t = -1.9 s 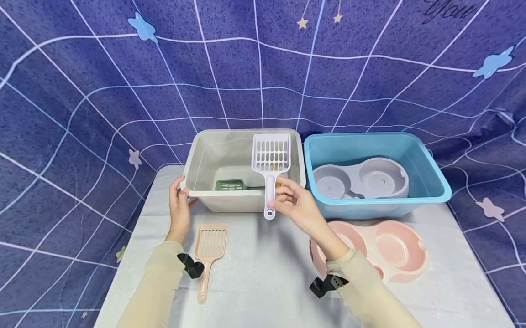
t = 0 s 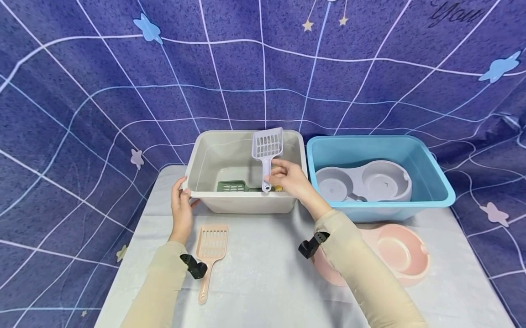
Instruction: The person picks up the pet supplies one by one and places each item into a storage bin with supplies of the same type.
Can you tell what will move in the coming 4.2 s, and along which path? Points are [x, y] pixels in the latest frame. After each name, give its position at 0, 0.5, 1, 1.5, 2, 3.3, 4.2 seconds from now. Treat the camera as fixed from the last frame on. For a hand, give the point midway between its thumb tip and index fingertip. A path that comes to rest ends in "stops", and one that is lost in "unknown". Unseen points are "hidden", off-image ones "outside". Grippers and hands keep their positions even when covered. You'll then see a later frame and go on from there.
lavender litter scoop: [267, 156] [268, 158] [271, 158] [256, 181] stops
right hand: [263, 169] [264, 170] [264, 169] [267, 165] [266, 168] [247, 207] [226, 236]

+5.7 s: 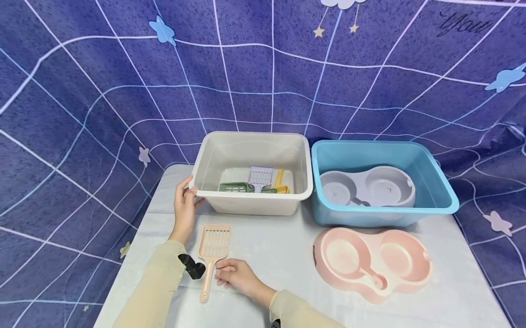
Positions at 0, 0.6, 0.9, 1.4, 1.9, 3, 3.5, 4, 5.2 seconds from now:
peach litter scoop: [213, 253] [214, 254] [214, 254] [215, 253] [222, 249] [236, 243] [239, 246] [246, 241] [251, 211]
right hand: [211, 271] [205, 272] [205, 272] [208, 271] [215, 267] [233, 260] [238, 263] [247, 261] [252, 232]

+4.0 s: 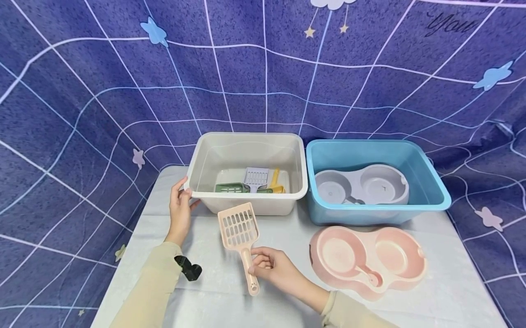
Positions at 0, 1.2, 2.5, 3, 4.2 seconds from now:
peach litter scoop: [242, 241] [246, 211] [246, 179] [245, 170] [254, 159]
right hand: [243, 261] [247, 232] [245, 198] [243, 188] [249, 172]

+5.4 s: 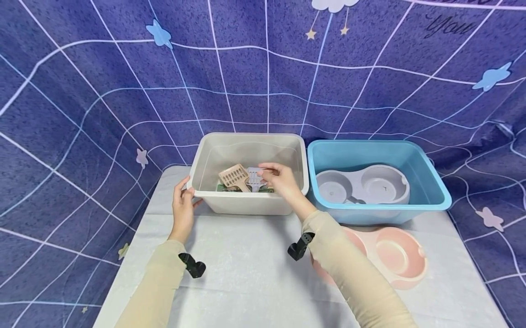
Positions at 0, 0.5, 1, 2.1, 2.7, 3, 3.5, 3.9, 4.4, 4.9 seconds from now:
right hand: [255, 169] [258, 169] [263, 175] [291, 190] [313, 200] [328, 204] [355, 204] [386, 203] [423, 202] [456, 202]

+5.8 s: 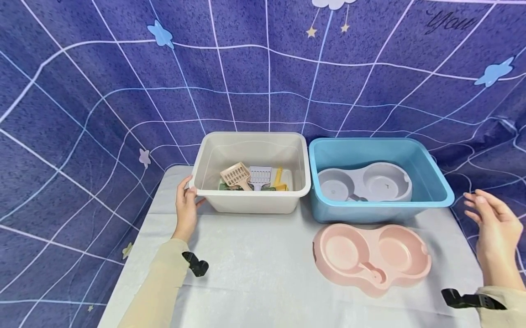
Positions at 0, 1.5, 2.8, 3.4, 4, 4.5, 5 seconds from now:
left hand: [187, 183] [185, 182] [208, 209] [242, 219] [264, 231] [282, 239] [299, 242]
right hand: [471, 193] [440, 187] stops

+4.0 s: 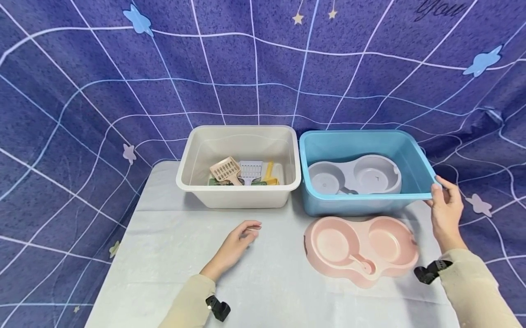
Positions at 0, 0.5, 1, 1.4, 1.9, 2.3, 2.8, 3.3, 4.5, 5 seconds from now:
pink double pet bowl: [362, 246] [362, 246] [362, 246] [362, 246] [362, 246] [363, 247] [363, 246] [362, 247] [347, 253] [341, 246]
left hand: [254, 227] [272, 235] [290, 237] [298, 238] [304, 236] [309, 235] [310, 233] [309, 234] [289, 239] [280, 236]

